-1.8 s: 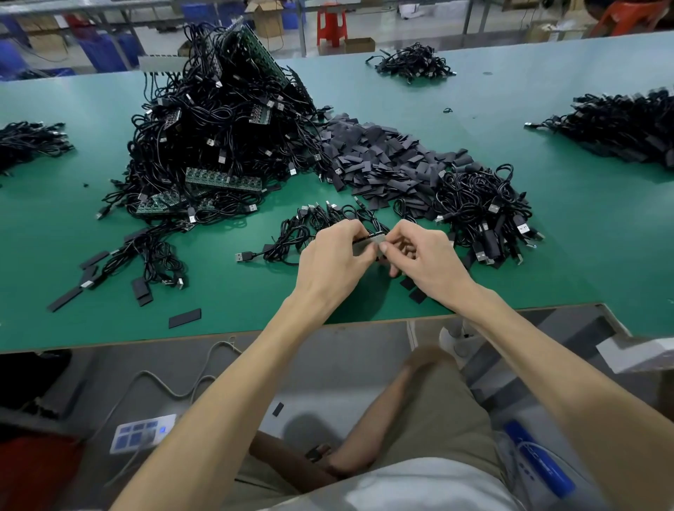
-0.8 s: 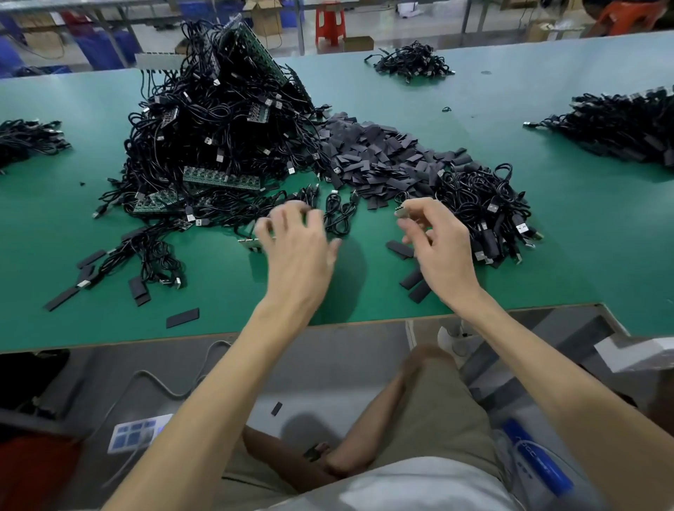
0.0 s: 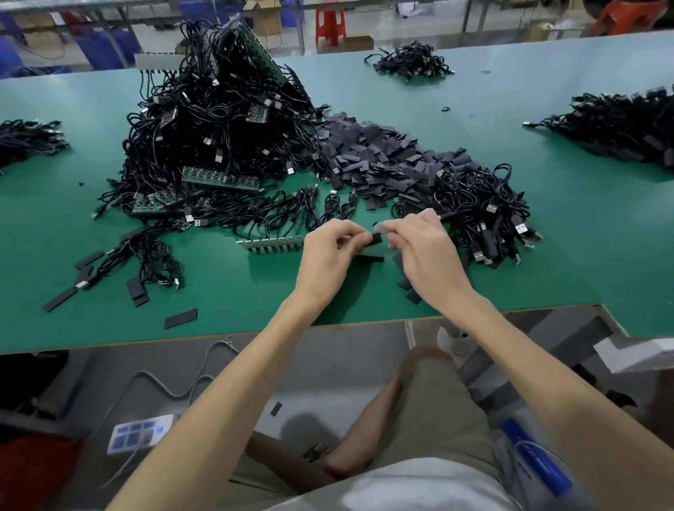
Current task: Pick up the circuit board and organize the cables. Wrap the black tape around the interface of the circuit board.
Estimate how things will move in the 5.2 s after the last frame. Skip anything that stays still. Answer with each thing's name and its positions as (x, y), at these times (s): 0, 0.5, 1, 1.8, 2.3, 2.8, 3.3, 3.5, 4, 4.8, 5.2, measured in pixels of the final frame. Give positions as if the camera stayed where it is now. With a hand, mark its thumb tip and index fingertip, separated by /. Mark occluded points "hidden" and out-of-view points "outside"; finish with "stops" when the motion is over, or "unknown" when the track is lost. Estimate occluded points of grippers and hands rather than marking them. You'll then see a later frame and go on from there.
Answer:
black USB cable with small circuit board: (385, 228) (383, 237) (381, 237) (387, 229) (387, 234) (387, 238) (390, 240) (389, 240) (385, 240) stops
flat black sleeve: (371, 240) (361, 229) (361, 241) (365, 236) (364, 235) (366, 238) (371, 241) stops
left hand: (367, 239)/(369, 242) (361, 235)/(364, 225) (370, 248)/(369, 234) (372, 239)/(367, 228) (357, 236)/(362, 231) (359, 242)/(368, 239) (360, 247)/(372, 245) (365, 246)/(374, 243) (358, 243)/(366, 238) (358, 246)/(370, 242) (357, 244)/(365, 244)
right hand: (396, 233)/(386, 227) (394, 239)/(384, 231) (390, 238)/(383, 231) (401, 228)/(391, 225) (402, 233)/(393, 233) (400, 236)/(390, 235) (404, 234)/(391, 235) (401, 236)/(390, 235) (383, 242)/(382, 237) (383, 244)/(380, 245) (383, 244)/(381, 246)

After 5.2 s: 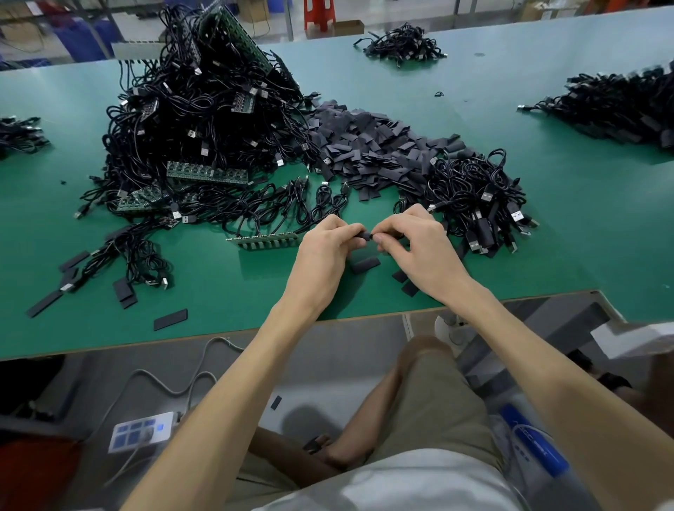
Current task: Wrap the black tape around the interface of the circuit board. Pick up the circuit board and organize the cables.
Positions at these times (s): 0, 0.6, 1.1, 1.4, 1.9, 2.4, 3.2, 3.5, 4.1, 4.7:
green circuit board strip with black cables: (266, 241) (266, 241) (266, 241) (266, 241) (266, 241) (266, 241) (266, 241) (266, 241) (286, 235) (337, 242)
black USB cable with small circuit board: (376, 236) (375, 232) (375, 236) (374, 237) (372, 216) (365, 205) (446, 179) (458, 192) stops
flat black sleeve: (363, 235) (364, 231) (360, 237) (360, 239) (351, 234) (355, 251) (444, 189) (454, 201) stops
black USB cable with small circuit board: hidden hidden hidden hidden hidden hidden hidden hidden (314, 233) (370, 235)
left hand: (350, 237)/(358, 237) (360, 232)/(362, 233) (350, 236)/(350, 240) (369, 240)/(362, 237) (360, 231)/(360, 228) (361, 227)/(364, 234) (442, 154)/(443, 163) (355, 197)/(362, 189) (307, 243)/(310, 235) (362, 242)/(358, 242)
right hand: (376, 236)/(374, 238) (376, 237)/(371, 225) (375, 241)/(374, 236) (377, 238)/(380, 234) (378, 238)/(376, 224) (382, 243)/(365, 217) (379, 250)/(377, 242) (377, 245)/(372, 239) (364, 249)/(367, 241) (372, 246)/(379, 243)

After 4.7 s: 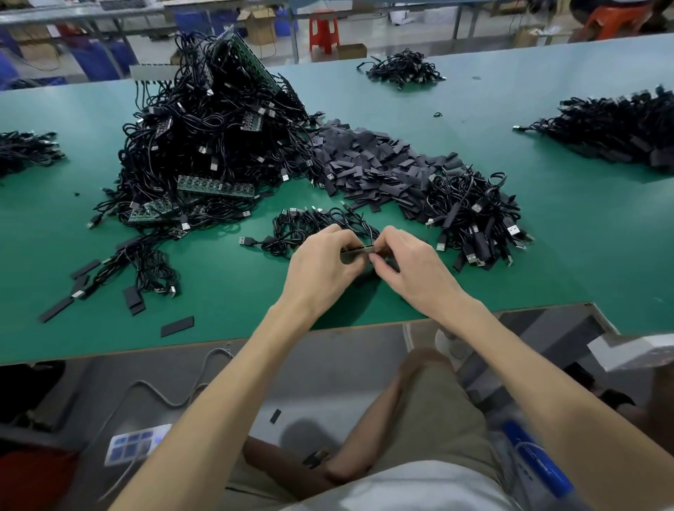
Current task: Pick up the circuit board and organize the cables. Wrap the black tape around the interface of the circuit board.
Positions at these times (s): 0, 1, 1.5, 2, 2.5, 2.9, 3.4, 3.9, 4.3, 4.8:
green circuit board strip with black cables: (339, 253) (340, 250) (312, 241) (276, 248) stops
black USB cable with small circuit board: (371, 247) (372, 244) (382, 230) (396, 217) (376, 227) (369, 239) (371, 240) (372, 235) stops
flat black sleeve: (365, 277) (365, 277) (365, 277) (367, 274) (362, 265) (348, 258) (352, 255) (354, 255) (354, 251) (357, 250)
left hand: (363, 253)/(360, 253) (363, 248)/(363, 246) (346, 239)/(344, 237) (370, 264)/(356, 250) (365, 263)/(360, 260) (352, 246)/(352, 238) (357, 248)/(366, 258) (357, 258)/(365, 250) (353, 248)/(361, 250) (354, 252)/(362, 253)
right hand: (373, 257)/(380, 255) (374, 254)/(379, 253) (383, 238)/(386, 240) (395, 227)/(400, 219) (385, 240)/(377, 228) (370, 252)/(363, 236) (372, 246)/(376, 247) (379, 241)/(376, 233) (384, 241)/(379, 235) (408, 247)/(385, 239)

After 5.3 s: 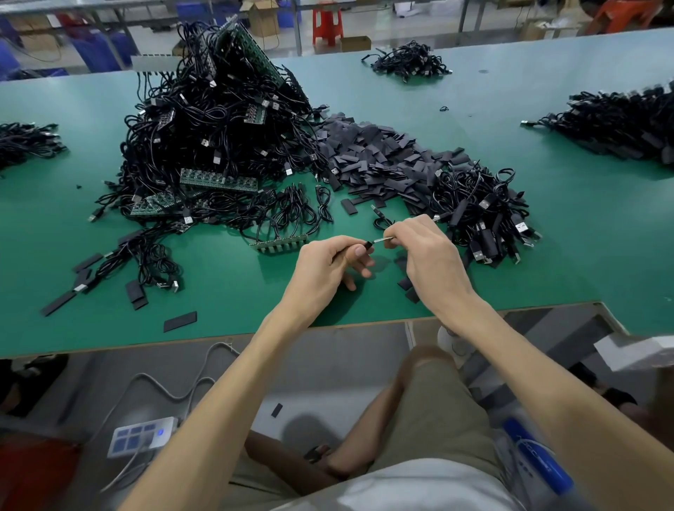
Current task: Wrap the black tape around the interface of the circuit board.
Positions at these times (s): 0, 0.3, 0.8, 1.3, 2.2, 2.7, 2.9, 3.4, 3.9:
black USB cable with small circuit board: (384, 236) (385, 238) (382, 241) (381, 244) (377, 249) (380, 251) (372, 241) (378, 256) (378, 253)
left hand: (358, 245)/(371, 252) (358, 249)/(371, 253) (355, 252)/(366, 252) (342, 256)/(362, 252) (350, 251)/(363, 248) (357, 250)/(364, 245) (348, 243)/(353, 242) (357, 259)/(364, 256) (360, 257)/(366, 251)
right hand: (418, 249)/(392, 240) (415, 247)/(392, 244) (410, 247)/(390, 246) (402, 251)/(386, 249) (399, 250)/(379, 243) (374, 255)/(376, 240) (378, 243)/(380, 247) (377, 258)/(376, 257) (376, 253)/(372, 258)

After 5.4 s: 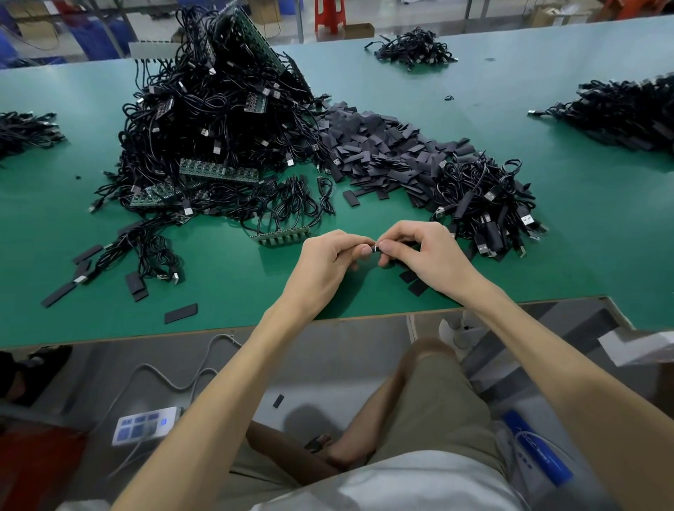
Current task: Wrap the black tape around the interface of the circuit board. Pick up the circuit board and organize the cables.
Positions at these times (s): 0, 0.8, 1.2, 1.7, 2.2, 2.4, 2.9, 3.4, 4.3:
black USB cable with small circuit board: (381, 248) (383, 249) (387, 244) (386, 248) (387, 248) (385, 244) (377, 226) (366, 205) (435, 135)
flat black sleeve: (370, 248) (372, 249) (369, 243) (369, 247) (373, 248) (368, 244) (346, 224) (359, 220) (438, 155)
left hand: (365, 247)/(374, 246) (369, 249)/(376, 245) (366, 251)/(364, 236) (368, 254)/(366, 245) (364, 246)/(366, 246) (356, 245)/(359, 242) (335, 226)/(337, 222) (356, 228)/(363, 236) (436, 143)/(437, 157)
right hand: (380, 245)/(378, 251) (379, 246)/(381, 250) (385, 239)/(386, 243) (383, 243)/(386, 245) (383, 244)/(384, 244) (377, 250)/(378, 241) (374, 246)/(377, 220) (380, 252)/(369, 201) (385, 243)/(377, 232)

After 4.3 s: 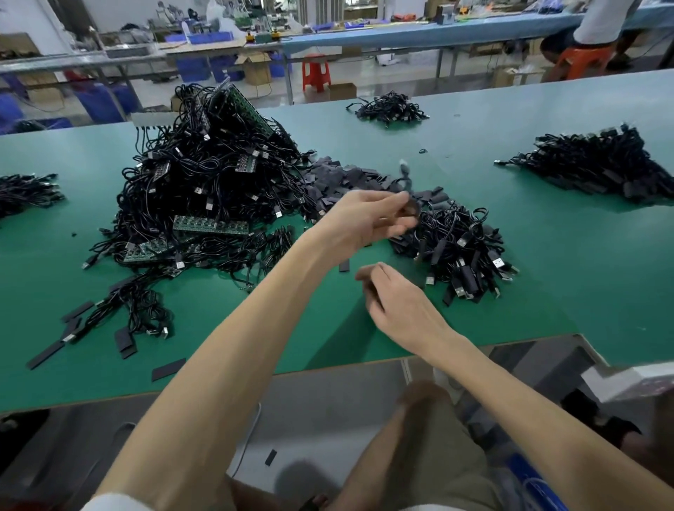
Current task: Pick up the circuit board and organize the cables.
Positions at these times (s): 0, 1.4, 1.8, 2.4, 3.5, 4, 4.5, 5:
green circuit board strip with black cables: hidden (328, 288) (331, 289) (335, 290) (269, 288) stops
black USB cable with small circuit board: hidden (359, 280) (359, 283) (362, 285) (406, 246) (395, 250) (366, 275) (363, 276)
flat black sleeve: hidden hidden hidden hidden (397, 319) (400, 319) (348, 280) (354, 286)
left hand: (408, 199)/(410, 210) (355, 286)/(353, 285) (355, 288)/(353, 287) (356, 288)/(352, 290) (323, 283)/(314, 272) (396, 314)/(396, 308) (346, 286)/(347, 283) (354, 289)/(356, 276)
right hand: (369, 289)/(361, 279) (361, 294)/(365, 289) (362, 296)/(369, 294) (365, 292)/(372, 293) (408, 248)/(407, 244) (397, 256)/(396, 255) (363, 289)/(364, 284) (364, 289)/(360, 287)

